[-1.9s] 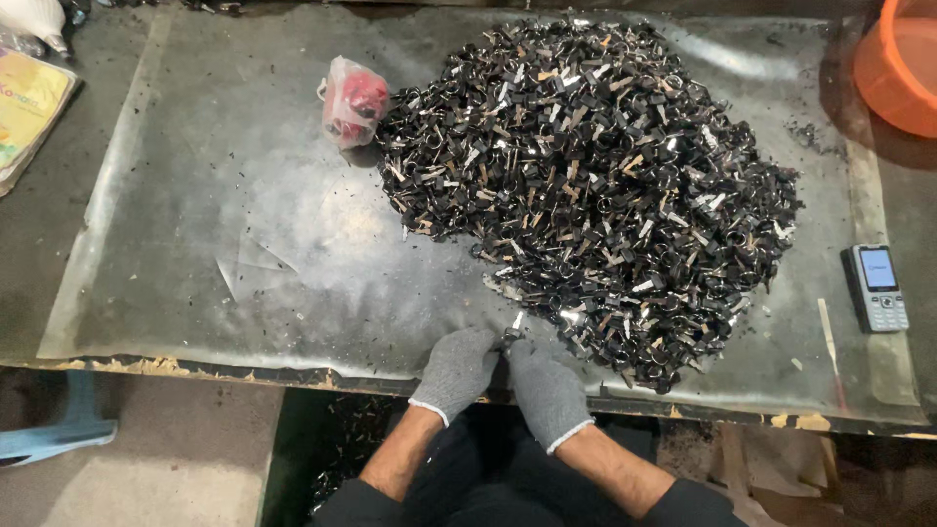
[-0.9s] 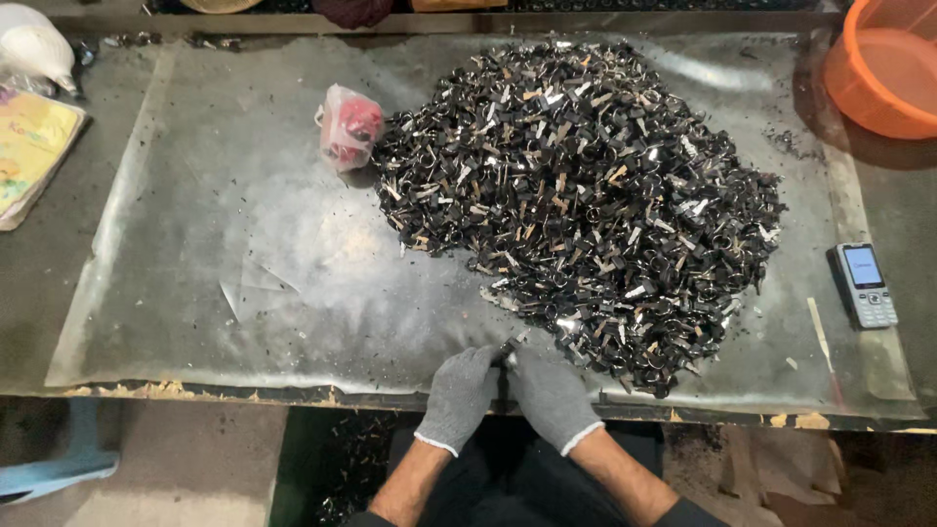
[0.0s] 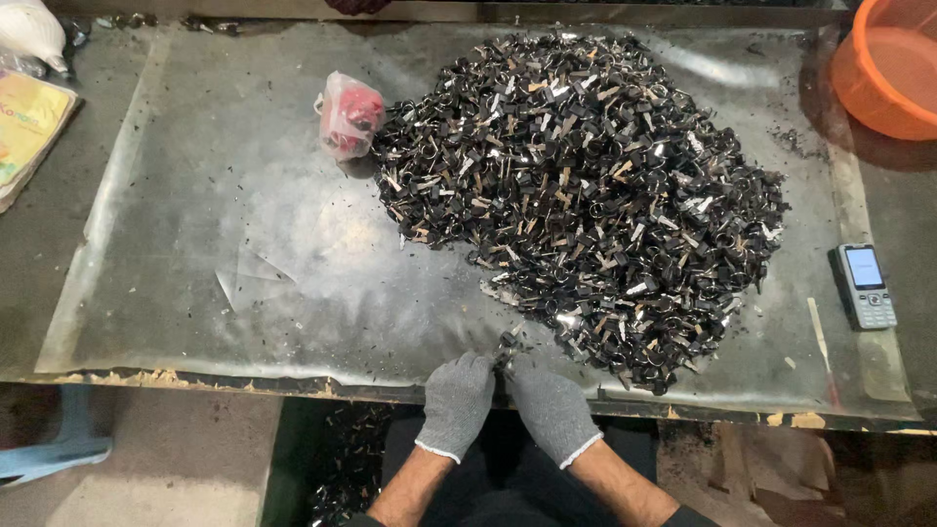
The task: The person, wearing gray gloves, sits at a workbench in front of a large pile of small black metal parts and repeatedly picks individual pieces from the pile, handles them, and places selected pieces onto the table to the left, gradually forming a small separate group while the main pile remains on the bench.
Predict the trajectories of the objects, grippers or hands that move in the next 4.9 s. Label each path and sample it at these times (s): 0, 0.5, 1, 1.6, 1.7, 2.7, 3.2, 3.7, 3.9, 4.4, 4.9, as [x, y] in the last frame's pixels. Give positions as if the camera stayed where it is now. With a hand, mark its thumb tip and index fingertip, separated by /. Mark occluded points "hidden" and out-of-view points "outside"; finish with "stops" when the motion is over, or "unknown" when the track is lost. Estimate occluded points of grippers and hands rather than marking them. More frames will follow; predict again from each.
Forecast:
small metal hand tool: [509, 367] [510, 363] [517, 372] [526, 357] [528, 354] [510, 369] [507, 356] [504, 365] [505, 363] [505, 361] [507, 369]
black metal clip: hidden hidden hidden [523, 326] [506, 348] [501, 347] [494, 339] [502, 330] [502, 330] [501, 329] [503, 351]
left hand: [488, 371]/[487, 364] [491, 376]/[486, 377] [430, 371]/[429, 360] [514, 357]/[521, 341] [497, 360]/[502, 345] [485, 361]/[490, 348] [487, 366]/[494, 354] [486, 365]/[496, 346] [485, 364]/[493, 344] [484, 364]/[494, 337] [492, 373]/[491, 365]
right hand: [525, 381]/[524, 370] [506, 380]/[512, 371] [521, 384]/[522, 363] [512, 403]/[524, 395] [533, 372]/[543, 366] [512, 380]/[516, 359] [518, 375]/[514, 327] [515, 372]/[518, 361] [505, 379]/[509, 342] [504, 378]/[511, 334] [521, 382]/[520, 373]

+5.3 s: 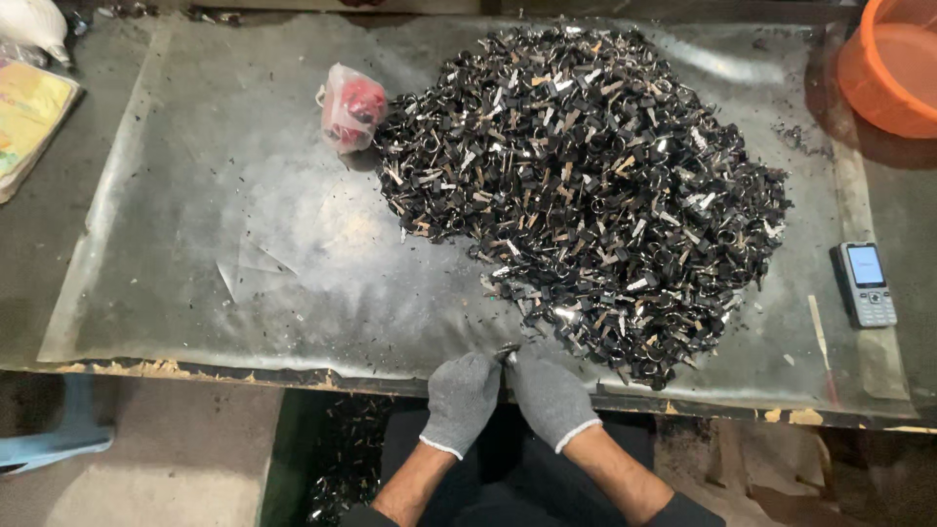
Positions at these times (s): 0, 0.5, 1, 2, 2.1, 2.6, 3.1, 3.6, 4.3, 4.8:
small metal hand tool: [512, 357] [500, 389] [514, 372] [507, 350] [505, 347] [510, 345] [516, 343] [512, 345] stops
left hand: [496, 370]/[493, 370] [500, 344]/[498, 329] [490, 347]/[490, 330] [486, 355]/[486, 341] [486, 355]/[485, 346] [486, 349]/[486, 345] [487, 353]/[487, 343] [490, 357]/[493, 348] [490, 358]/[492, 350] [485, 358]/[488, 330]
right hand: [524, 364]/[531, 354] [495, 408]/[499, 389] [509, 382]/[503, 341] [512, 364]/[518, 357] [507, 363]/[519, 352] [521, 354]/[518, 341] [513, 360]/[513, 343] [523, 363]/[525, 352] [511, 364]/[522, 352] [502, 364]/[511, 356]

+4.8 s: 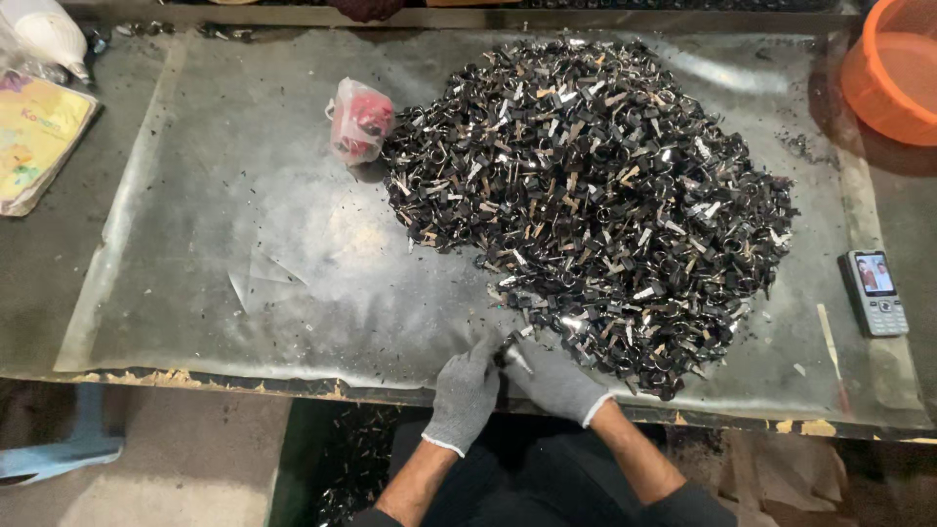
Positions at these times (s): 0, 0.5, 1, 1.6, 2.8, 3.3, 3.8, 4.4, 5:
left hand: [492, 367]/[495, 339] [498, 374]/[494, 372] [496, 377]/[492, 378] [497, 370]/[490, 367] [494, 370]/[478, 329] [493, 365]/[496, 356] stops
right hand: [510, 374]/[518, 365] [528, 380]/[533, 371] [520, 385]/[528, 376] [524, 376]/[528, 368] [523, 367]/[538, 353] [521, 379]/[525, 323] [530, 365]/[528, 347] [518, 375]/[526, 325] [506, 372]/[514, 314]

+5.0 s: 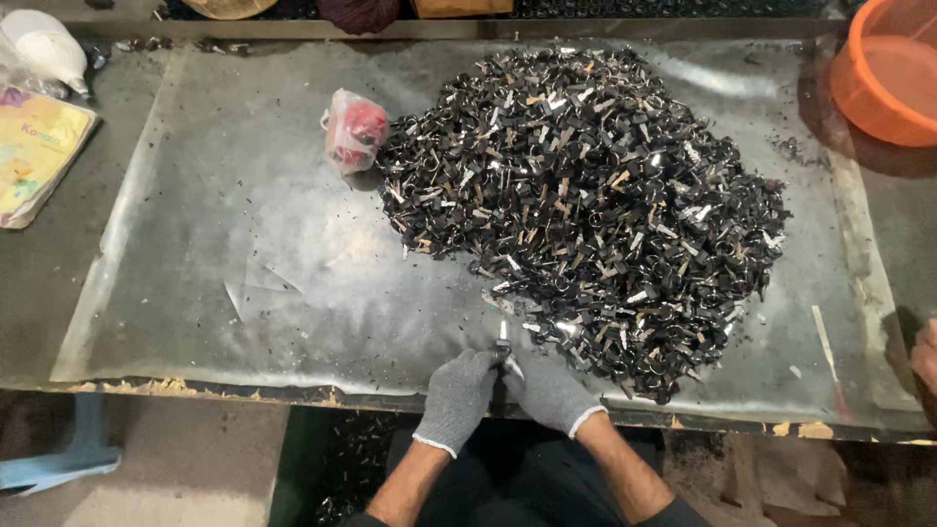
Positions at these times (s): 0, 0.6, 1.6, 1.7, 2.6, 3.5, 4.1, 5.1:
left hand: [492, 375]/[494, 361] [487, 377]/[499, 353] [493, 376]/[483, 380] [497, 384]/[479, 390] [492, 369]/[490, 364] [490, 372]/[493, 364] [483, 377]/[496, 352] [489, 379]/[487, 376]
right hand: [502, 378]/[510, 320] [510, 384]/[519, 354] [517, 387]/[523, 355] [516, 382]/[520, 362] [522, 370]/[525, 332] [523, 382]/[529, 374] [521, 384]/[518, 357] [512, 385]/[511, 350]

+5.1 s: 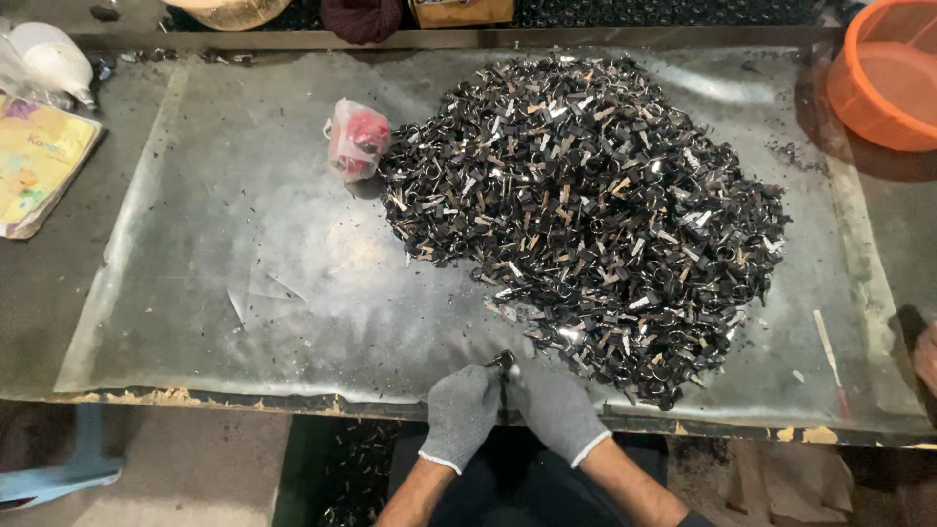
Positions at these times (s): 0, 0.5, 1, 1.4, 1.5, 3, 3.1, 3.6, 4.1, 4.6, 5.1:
small metal hand tool: [514, 372] [528, 391] [524, 383] [520, 375] [519, 373] [515, 383] [511, 381] [504, 407] [518, 381] [520, 377] hidden
black metal clip: hidden hidden [529, 362] [501, 351] [502, 350] [509, 373] [509, 367] hidden hidden hidden hidden
black metal clip: hidden hidden hidden hidden hidden hidden hidden [495, 367] [513, 357] stops
left hand: [492, 385]/[490, 382] [418, 384]/[419, 388] [534, 371]/[538, 350] [495, 376]/[498, 361] [494, 377]/[498, 366] [493, 384]/[489, 384] [495, 387]/[491, 387] [492, 379]/[494, 355] [499, 380]/[496, 369] stops
right hand: [515, 391]/[514, 357] [526, 408]/[538, 401] [524, 420]/[528, 409] [514, 387]/[520, 343] [513, 386]/[514, 337] [526, 395]/[527, 387] [525, 390]/[528, 376] [507, 431]/[511, 396] [516, 394]/[525, 376] [516, 390]/[523, 364] [521, 382]/[524, 373]

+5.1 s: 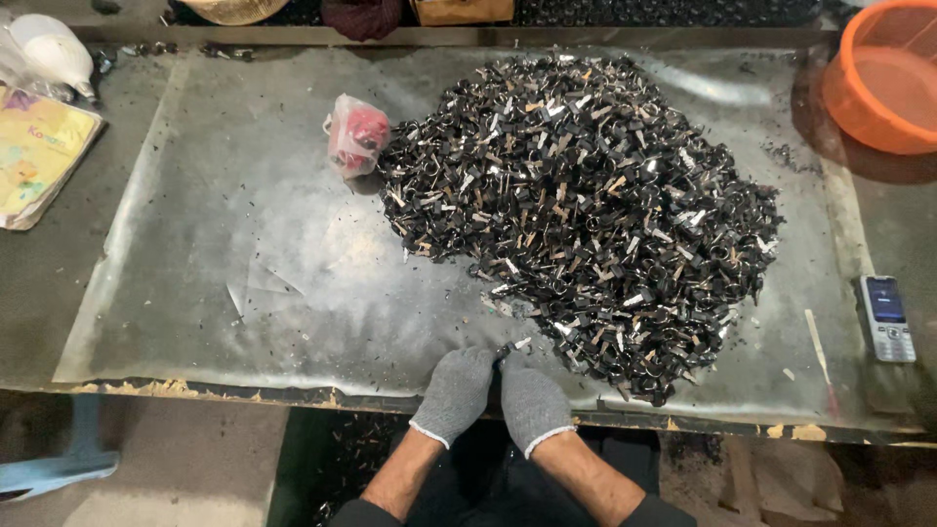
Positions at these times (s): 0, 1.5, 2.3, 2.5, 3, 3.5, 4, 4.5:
black metal clip: [511, 347] [501, 342] [516, 357] [521, 362] [479, 355] hidden hidden hidden
left hand: [491, 374]/[492, 363] [487, 376]/[499, 358] [488, 376]/[488, 360] [489, 382]/[505, 358] [464, 389]/[465, 378] [514, 349]/[518, 337] [498, 379]/[500, 370] [501, 368]/[497, 351]

